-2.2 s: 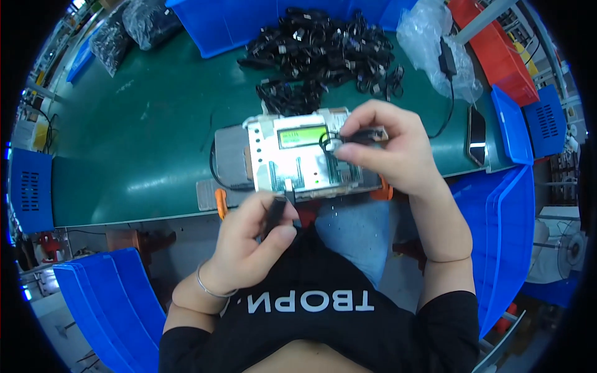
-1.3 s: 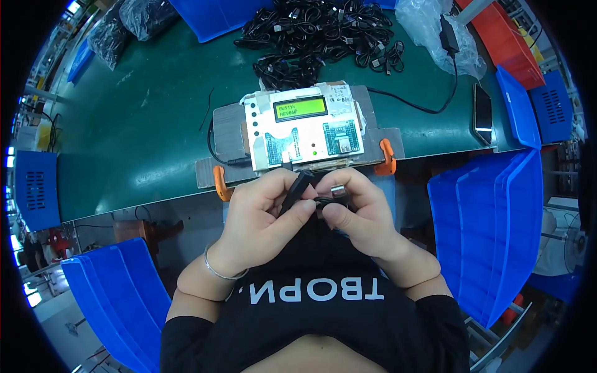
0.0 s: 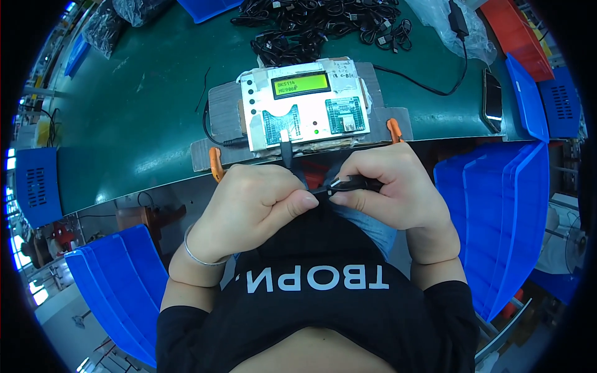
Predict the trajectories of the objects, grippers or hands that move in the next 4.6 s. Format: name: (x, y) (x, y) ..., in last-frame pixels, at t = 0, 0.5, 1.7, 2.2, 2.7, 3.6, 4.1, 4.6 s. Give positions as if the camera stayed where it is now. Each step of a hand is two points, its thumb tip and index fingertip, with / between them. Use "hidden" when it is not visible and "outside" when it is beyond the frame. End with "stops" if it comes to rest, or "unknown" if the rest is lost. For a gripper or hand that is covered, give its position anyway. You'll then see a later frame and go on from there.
bundled black USB cable: (354, 185) (350, 183) (354, 182) (350, 184) (346, 170) (339, 171) (335, 171) (349, 165)
black tester lead with socket: (308, 194) (311, 193) (312, 193) (315, 196) (320, 192) (315, 198) (312, 202) (320, 205)
left hand: (314, 201)/(297, 201) (314, 200)/(297, 199) (316, 206)/(297, 197) (318, 207)/(298, 200) (322, 206)/(305, 198) (338, 200)/(337, 188) (315, 185)/(317, 166) (320, 217)/(314, 197)
right hand: (340, 198)/(346, 188) (334, 198)/(337, 186) (340, 196)/(341, 188) (329, 203)/(327, 181) (333, 186)/(328, 161) (345, 197)/(331, 192) (334, 166)/(330, 182) (352, 138)/(335, 157)

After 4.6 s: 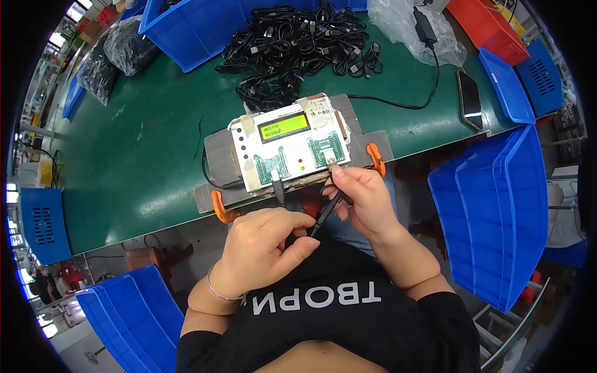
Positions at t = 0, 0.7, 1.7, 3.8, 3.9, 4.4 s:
bundled black USB cable: (338, 191) (342, 224) hidden hidden hidden hidden
bundled black USB cable: (368, 62) (368, 62) (371, 72) (340, 199) (334, 195) (333, 185)
black tester lead with socket: (313, 230) (319, 233) (305, 227) (305, 210) (304, 211) (311, 205)
left hand: (315, 241)/(308, 225) (324, 244)/(311, 236) (307, 240)/(307, 232) (299, 218)/(300, 211) (300, 216)/(304, 201) (306, 218)/(314, 187)
right hand: (336, 166)/(324, 186) (329, 231)/(328, 224) (377, 69)/(368, 62) (336, 211)/(320, 191) (332, 199)/(318, 194) (341, 167)/(323, 183)

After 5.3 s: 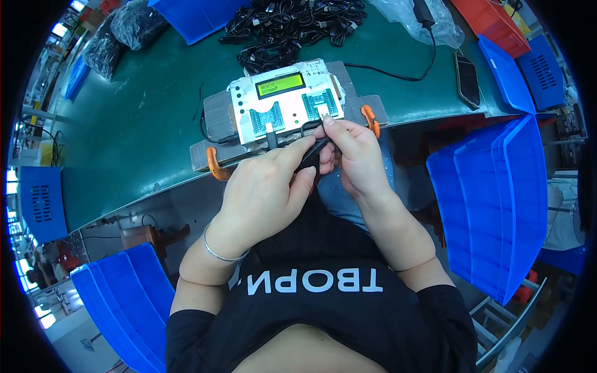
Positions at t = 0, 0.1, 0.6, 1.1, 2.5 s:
black tester lead with socket: (309, 157) (308, 153) (288, 163) (315, 161) hidden
left hand: (308, 172)/(310, 142) (302, 171)/(311, 141) (284, 181)/(288, 161) (218, 194)/(217, 170) (340, 57)/(365, 36)

